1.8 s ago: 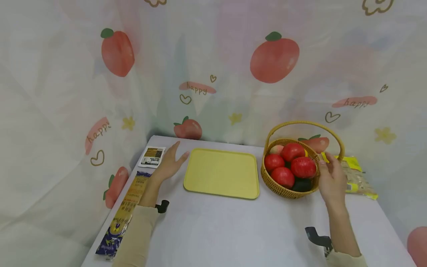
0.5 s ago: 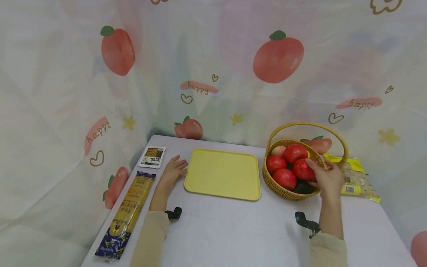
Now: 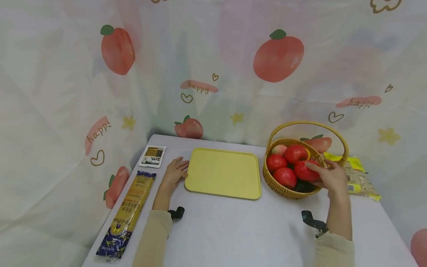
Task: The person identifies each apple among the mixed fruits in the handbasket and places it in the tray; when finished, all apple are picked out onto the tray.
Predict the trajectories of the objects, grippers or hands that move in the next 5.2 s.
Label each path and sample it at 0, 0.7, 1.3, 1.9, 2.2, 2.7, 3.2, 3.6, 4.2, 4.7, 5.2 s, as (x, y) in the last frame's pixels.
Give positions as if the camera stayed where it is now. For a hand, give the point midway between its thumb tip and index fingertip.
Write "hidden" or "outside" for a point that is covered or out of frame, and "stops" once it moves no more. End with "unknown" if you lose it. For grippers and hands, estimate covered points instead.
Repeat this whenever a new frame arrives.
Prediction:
red apple: (307, 171) (309, 174) (310, 168) (297, 161) (285, 160) (268, 154) (253, 152) (240, 150) (226, 146) (216, 147) (208, 150)
right hand: (325, 160) (324, 164) (324, 159) (311, 155) (299, 152) (282, 147) (266, 145) (253, 144) (238, 140) (227, 143) (220, 145)

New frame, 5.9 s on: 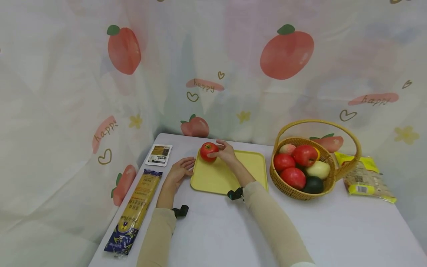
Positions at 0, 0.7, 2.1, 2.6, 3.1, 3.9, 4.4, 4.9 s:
right hand: (220, 147) (230, 138) (282, 128) (299, 132) (317, 134) (318, 147) (318, 145) (318, 144)

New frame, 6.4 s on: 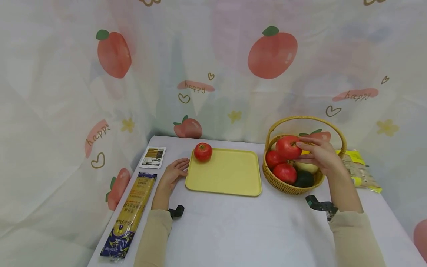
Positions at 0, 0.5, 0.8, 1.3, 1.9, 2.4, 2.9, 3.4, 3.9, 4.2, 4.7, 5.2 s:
red apple: (288, 148) (278, 149) (270, 149) (258, 148) (244, 148) (237, 150) (234, 151) (229, 152) (227, 153) stops
right hand: (304, 141) (292, 141) (285, 141) (272, 141) (260, 142) (253, 144) (250, 145) (246, 148) (244, 149) (243, 149) (242, 150) (246, 146)

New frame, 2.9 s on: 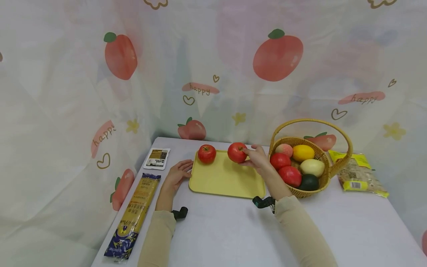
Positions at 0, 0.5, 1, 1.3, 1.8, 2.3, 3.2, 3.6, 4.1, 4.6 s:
red apple: (238, 153) (233, 154) (231, 155) stops
right hand: (254, 148) (250, 150) (248, 151) (247, 151) (246, 152) (250, 148) (263, 135) (274, 135) (290, 139) (302, 147)

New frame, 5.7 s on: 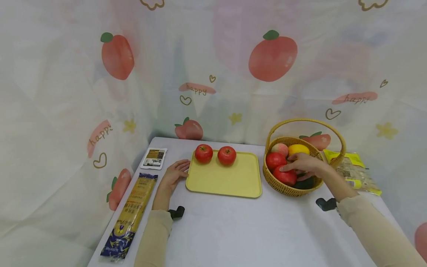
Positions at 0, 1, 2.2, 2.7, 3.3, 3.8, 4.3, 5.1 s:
red apple: (285, 175) (286, 172) (282, 159) (274, 156) (259, 157) (245, 157) (233, 158) (213, 162)
right hand: (292, 164) (296, 160) (294, 148) (288, 146) (272, 146) (258, 146) (246, 148) (225, 157)

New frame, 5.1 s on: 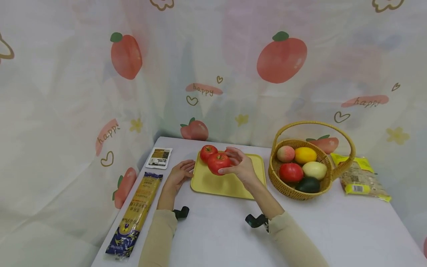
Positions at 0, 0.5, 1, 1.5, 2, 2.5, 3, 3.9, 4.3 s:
red apple: (219, 163) (212, 166) (208, 168) (206, 172) stops
right hand: (231, 158) (224, 160) (218, 162) (216, 166) (217, 169) (223, 163) (235, 151) (261, 140) (271, 141)

